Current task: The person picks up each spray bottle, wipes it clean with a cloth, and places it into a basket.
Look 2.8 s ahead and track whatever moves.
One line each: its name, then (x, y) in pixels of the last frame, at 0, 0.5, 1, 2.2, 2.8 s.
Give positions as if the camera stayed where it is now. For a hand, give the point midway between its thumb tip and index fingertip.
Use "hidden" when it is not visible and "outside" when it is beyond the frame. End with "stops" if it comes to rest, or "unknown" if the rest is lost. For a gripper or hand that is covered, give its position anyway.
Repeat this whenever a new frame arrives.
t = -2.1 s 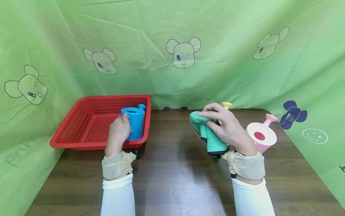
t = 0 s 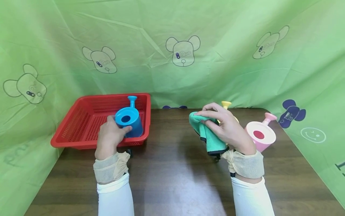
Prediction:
yellow watering can: (221, 120) (221, 120) (221, 120) (220, 129) (221, 129)
green cloth with black trim: (209, 133) (214, 132) (239, 128) (241, 127) (242, 128)
left hand: (125, 123) (152, 113) (189, 124) (230, 145) (224, 137)
right hand: (204, 118) (211, 116) (245, 114) (247, 112) (248, 111)

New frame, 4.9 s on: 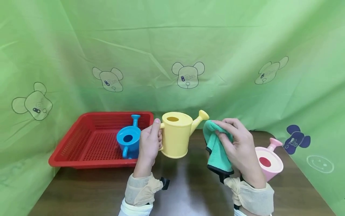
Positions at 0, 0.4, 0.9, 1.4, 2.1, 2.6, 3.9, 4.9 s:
yellow watering can: (176, 135) (173, 132) (175, 132) (174, 130) (173, 125) (172, 124) (167, 119) (161, 116)
green cloth with black trim: (218, 149) (206, 148) (194, 150) (187, 152) (182, 154) (180, 156) (175, 158) (171, 159)
left hand: (161, 129) (160, 127) (163, 129) (169, 129) (176, 133) (175, 132) (167, 128) (158, 127)
right hand: (218, 128) (208, 126) (196, 127) (190, 131) (185, 133) (182, 136) (175, 140) (170, 144)

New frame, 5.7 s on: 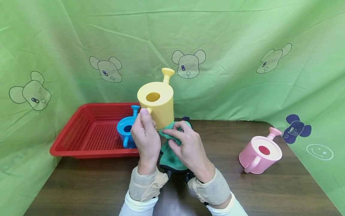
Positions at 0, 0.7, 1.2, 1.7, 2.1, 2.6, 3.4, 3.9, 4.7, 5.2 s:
yellow watering can: (157, 106) (162, 108) (168, 113) (174, 117) (172, 116) (169, 114) (164, 111) (162, 109) (158, 109) (159, 113)
green cloth with black trim: (170, 149) (178, 155) (193, 141) (187, 139) (183, 142) (179, 144) (176, 148) (175, 149) (174, 153) (181, 157)
left hand: (152, 117) (151, 118) (159, 117) (168, 120) (168, 119) (165, 118) (160, 116) (157, 116) (150, 118) (142, 121)
right hand: (171, 136) (179, 134) (199, 120) (193, 121) (187, 123) (182, 127) (176, 131) (174, 134) (171, 140) (179, 140)

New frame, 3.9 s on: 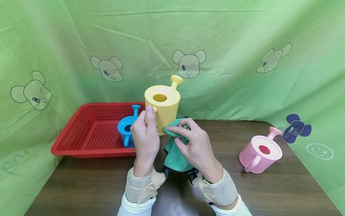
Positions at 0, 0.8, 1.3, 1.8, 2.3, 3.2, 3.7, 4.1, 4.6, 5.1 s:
yellow watering can: (163, 109) (159, 109) (160, 112) (167, 116) (171, 118) (164, 114) (159, 111) (157, 109) stops
green cloth with black trim: (176, 148) (174, 152) (182, 156) (191, 145) (190, 141) (185, 145) (182, 147) (182, 150) (180, 152) (189, 152)
left hand: (157, 116) (151, 117) (142, 120) (148, 121) (151, 122) (144, 121) (140, 119) (138, 120) (136, 123) (131, 123)
right hand: (174, 134) (171, 139) (180, 139) (194, 128) (197, 125) (187, 129) (182, 133) (180, 136) (177, 138) (186, 135)

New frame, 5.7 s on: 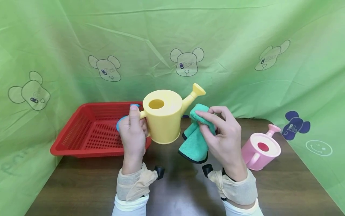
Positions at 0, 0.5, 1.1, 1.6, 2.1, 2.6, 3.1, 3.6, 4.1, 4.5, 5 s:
yellow watering can: (163, 116) (170, 119) (167, 117) (161, 113) (155, 109) (152, 109) (168, 115) (175, 118) (176, 118) (174, 117) (172, 116)
green cloth with black trim: (195, 137) (196, 136) (192, 139) (189, 141) (187, 143) (187, 145) (198, 132) (204, 130) (202, 132) (200, 133) (196, 136)
left hand: (140, 119) (149, 119) (145, 119) (137, 118) (130, 118) (128, 118) (144, 120) (153, 123) (154, 123) (153, 122) (150, 122)
right hand: (203, 117) (202, 116) (197, 119) (191, 123) (187, 125) (186, 127) (209, 109) (219, 105) (215, 107) (210, 109) (203, 112)

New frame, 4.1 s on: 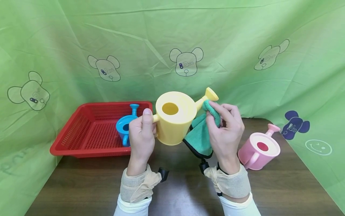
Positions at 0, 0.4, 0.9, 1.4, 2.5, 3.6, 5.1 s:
yellow watering can: (175, 118) (173, 117) (171, 116) (169, 115) (161, 112) (169, 120) (163, 121)
green cloth with black trim: (201, 131) (199, 133) (195, 136) (192, 137) (189, 142) (205, 134) (198, 146)
left hand: (153, 123) (152, 122) (149, 122) (147, 122) (136, 120) (140, 121) (134, 119)
right hand: (214, 107) (209, 109) (202, 112) (198, 115) (191, 119) (215, 109) (196, 123)

